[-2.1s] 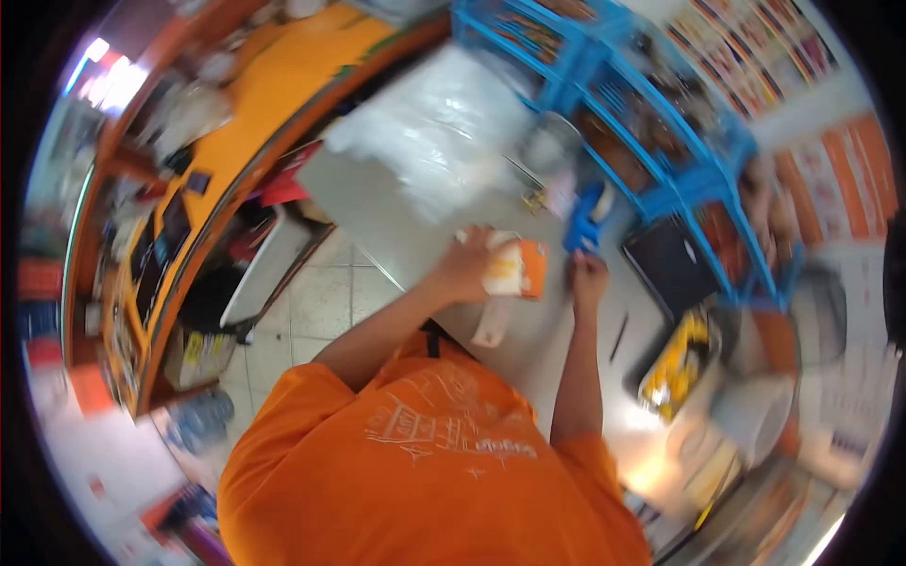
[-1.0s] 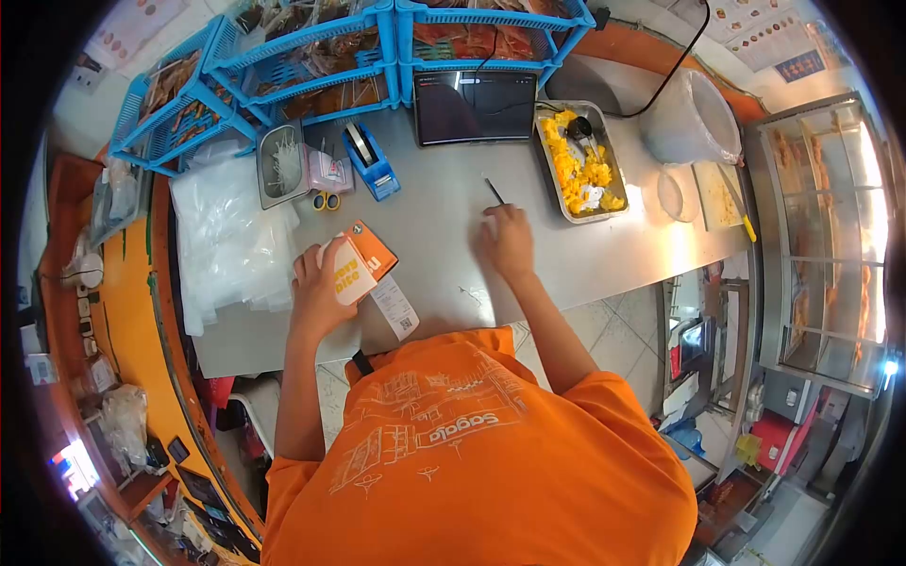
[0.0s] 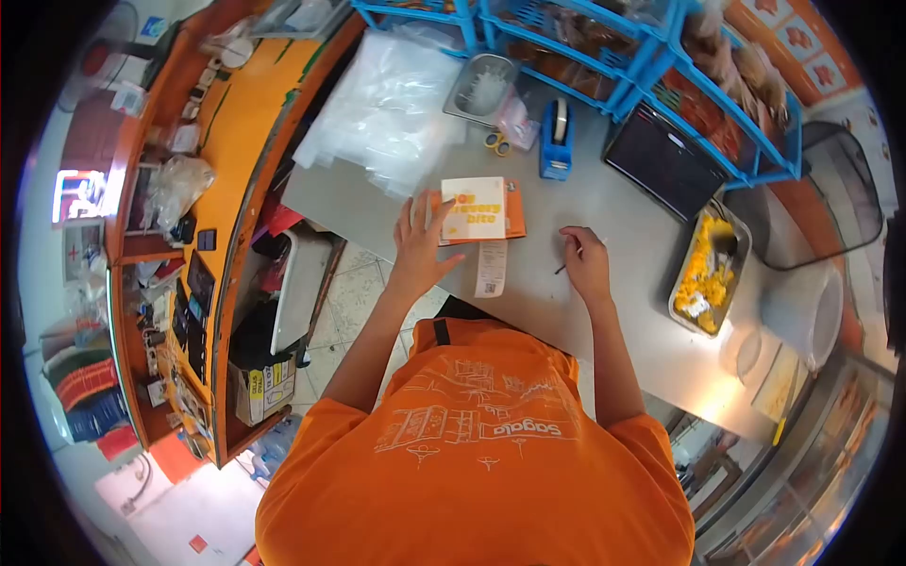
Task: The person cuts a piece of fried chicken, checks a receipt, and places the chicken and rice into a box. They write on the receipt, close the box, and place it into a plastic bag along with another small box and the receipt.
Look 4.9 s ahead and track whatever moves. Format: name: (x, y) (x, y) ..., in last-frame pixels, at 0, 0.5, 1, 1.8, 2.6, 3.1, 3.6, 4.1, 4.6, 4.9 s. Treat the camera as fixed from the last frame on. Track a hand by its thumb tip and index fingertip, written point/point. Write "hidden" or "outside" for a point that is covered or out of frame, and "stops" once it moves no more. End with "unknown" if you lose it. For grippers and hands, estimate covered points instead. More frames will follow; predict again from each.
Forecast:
clear plastic carrier bag: hidden (343, 108) (386, 125) (385, 91) (616, 425) (645, 519) (702, 508) (762, 507) (761, 481) (750, 487)
thin black pen: (565, 263) (583, 254) stops
sliding glass door of the food warmer: hidden hidden hidden hidden (769, 547) (769, 547) (769, 547) (769, 547) (792, 549) (773, 553)
left hand: (457, 257)/(453, 202) (396, 215)/(394, 188) (334, 134)/(339, 128) (341, 71)/(384, 63) (579, 368)/(569, 360) (640, 513)/(643, 503) (732, 480)/(733, 479) (791, 447)/(797, 447) (761, 475)/(763, 479) (755, 478)/(756, 481)
right hand: (568, 242)/(563, 231) (365, 103)/(358, 96) (395, 103)/(398, 100) (423, 32)/(421, 42) (660, 476)/(662, 470) (627, 547)/(628, 539) (672, 533)/(666, 539) (728, 550)/(723, 554) (774, 560)/(785, 558) outside

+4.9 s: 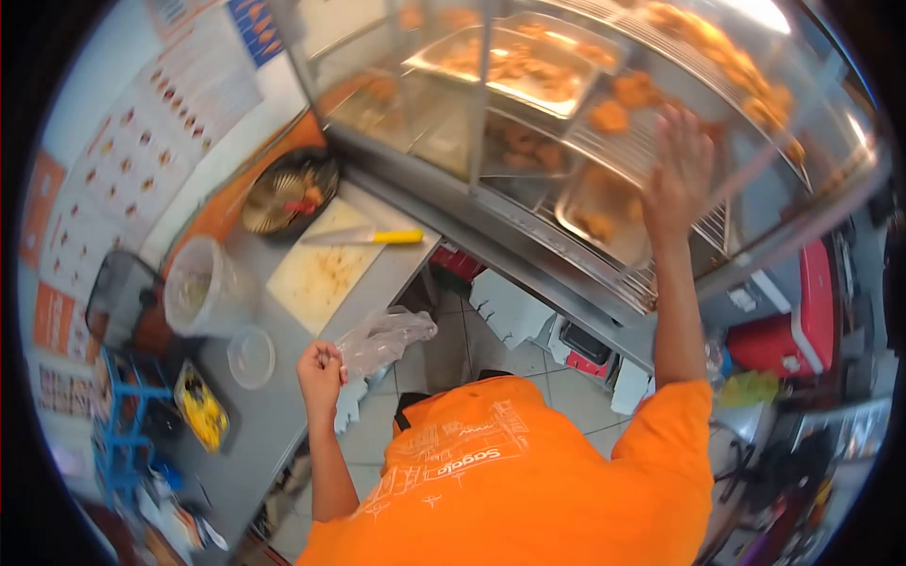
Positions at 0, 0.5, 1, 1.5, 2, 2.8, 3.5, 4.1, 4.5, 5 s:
small white box with yellow lettering: (184, 529) (184, 529) (184, 529) (184, 529) (184, 529) (188, 540) (207, 536) stops
orange Mang Katsu food box: (196, 526) (196, 526) (196, 526) (196, 526) (196, 526) (196, 526) (190, 524) outside (210, 554) (207, 548)
clear plastic carrier bag: (382, 340) (390, 387) (327, 445) (290, 558) outside outside (216, 565) (224, 561) (205, 565) (202, 550)
sliding glass door of the food warmer: (609, 141) (605, 195) hidden hidden hidden hidden hidden hidden hidden hidden
left hand: (336, 357)/(335, 356) (328, 384)/(329, 376) (275, 500)/(283, 493) outside outside outside outside outside outside outside
right hand: (665, 157)/(660, 113) (629, 180)/(624, 148) (383, 418)/(385, 415) (252, 551)/(251, 549) outside (198, 544)/(175, 534) (195, 528)/(175, 521) outside/(178, 562) (206, 556)/(198, 552) (181, 541)/(165, 533)

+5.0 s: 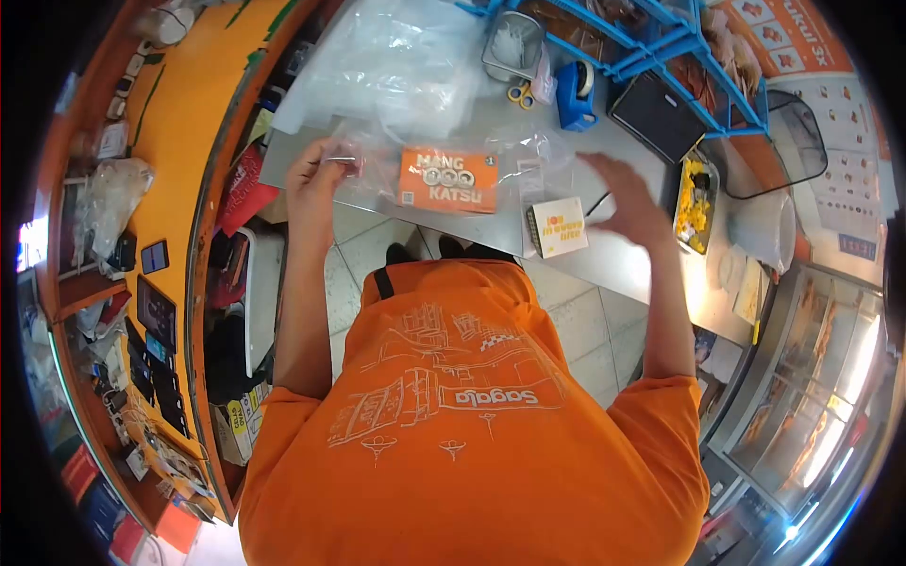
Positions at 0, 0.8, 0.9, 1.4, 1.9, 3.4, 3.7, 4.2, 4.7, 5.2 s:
small white box with yellow lettering: (558, 226) (598, 136) (478, 164) (513, 151) stops
clear plastic carrier bag: (439, 170) (456, 179) (417, 183) (422, 170) (479, 165) (469, 124) (469, 124) (469, 124) (469, 124) (510, 144)
white paper receipt: (531, 178) (531, 178) (531, 178) (531, 178) (605, 196) (528, 212) stops
small thin translucent plastic glove: hidden hidden hidden hidden hidden hidden outside (450, 4) (532, 41) (658, 150)
left hand: (340, 164)/(352, 142) (382, 186)/(383, 119) (380, 187)/(379, 121) (320, 143)/(330, 125) (538, 165)/(519, 133) (376, 92)/(384, 93) (337, 80)/(346, 83) outside (445, 17)/outside (510, 223)/(522, 203)
right hand: (593, 212)/(584, 157) (600, 212)/(585, 107) (514, 224)/(481, 132) (586, 167)/(587, 154) (618, 186)/(601, 176) (441, 0)/outside outside outside outside (669, 101)/(670, 107)

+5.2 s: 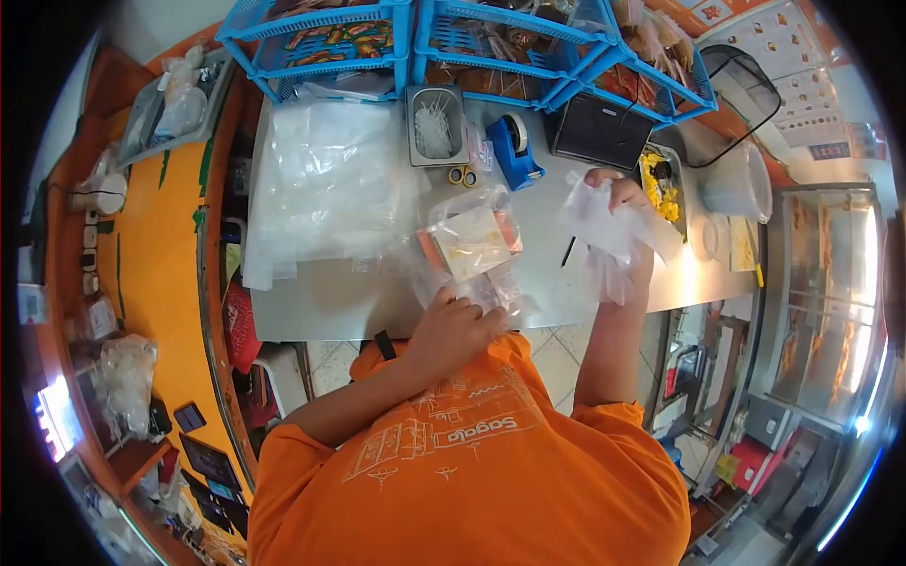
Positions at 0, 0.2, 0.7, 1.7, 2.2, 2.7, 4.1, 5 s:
small white box with yellow lettering: (471, 242) (471, 242) (471, 242) (471, 242) (471, 242) (482, 247) (437, 278) (445, 270)
orange Mang Katsu food box: (439, 249) (439, 249) (439, 249) (439, 249) (439, 249) (497, 255) (449, 253) (463, 250)
clear plastic carrier bag: (467, 255) (477, 246) (420, 261) (488, 255) (504, 254) (477, 242) (424, 282) (443, 283)
white paper receipt: (506, 291) (506, 291) (506, 291) (506, 291) (506, 291) (506, 291) (497, 268) (497, 294)
left hand: (492, 336)/(496, 314) (472, 307)/(466, 300) (396, 286)/(399, 278) (428, 269)/(416, 255) (502, 276)/(484, 248) (470, 234)/(469, 218) (421, 281)/(413, 277) (434, 285)/(429, 265)
right hand: (609, 211)/(611, 214) (629, 229)/(612, 226) (435, 227)/(428, 234) (586, 248)/(582, 241) (482, 297)/(474, 282) (542, 296)/(561, 260) (498, 266)/(505, 267) (458, 96)/(455, 92)

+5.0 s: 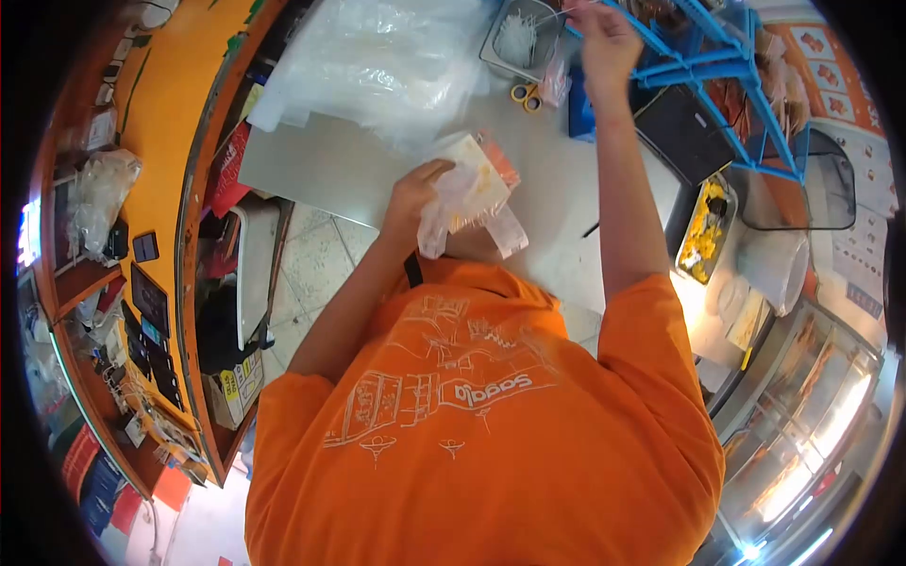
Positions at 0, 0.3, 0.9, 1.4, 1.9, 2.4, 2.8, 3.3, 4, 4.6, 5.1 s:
orange Mang Katsu food box: (495, 166) (498, 167) (505, 169) (501, 161) (505, 163) (485, 147) (502, 168) stops
clear plastic carrier bag: (457, 191) (450, 187) (412, 162) (405, 165) (408, 169) (418, 179) (432, 186) (399, 180) stops
white paper receipt: (505, 231) (505, 231) (505, 231) (505, 231) (505, 231) (505, 231) (505, 231) (538, 263) (494, 221) (488, 235) (496, 222)
small white cable tie: (558, 14) (589, 111) (457, 180) (468, 176) (466, 175) (467, 174) hidden hidden hidden hidden hidden
left hand: (447, 188)/(451, 165) (453, 183)/(455, 174) (459, 182)/(454, 177) (455, 179)/(447, 166) (463, 174)/(444, 164) (453, 187)/(458, 180) (442, 200)/(446, 186) (536, 229)/(540, 243) (488, 177)/(506, 166) (490, 194)/(505, 178) (503, 209)/(506, 198)
right hand: (567, 11)/(566, 6) (615, 120)/(598, 113) (452, 197)/(463, 192) (475, 185)/(475, 180) (473, 187)/(469, 176) (476, 173)/(468, 165) (521, 148)/(521, 143) (551, 267)/(542, 280) (538, 264)/(525, 247) (616, 117)/(606, 119) (596, 153)/(593, 157)

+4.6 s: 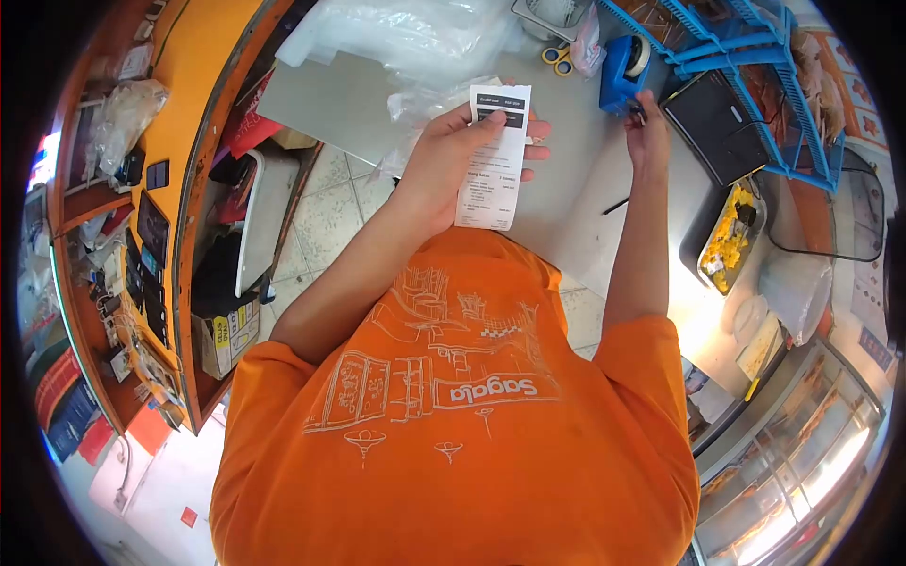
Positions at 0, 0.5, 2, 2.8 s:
white paper receipt: (493, 157) (505, 145) (637, 162) (637, 162)
left hand: (500, 114)/(520, 107) (514, 140)/(520, 134) (645, 104)/(629, 115) (570, 161)/(562, 153)
right hand: (649, 91)/(638, 93) (625, 125)/(622, 129) (645, 159)/(636, 163) (601, 187)/(599, 192)

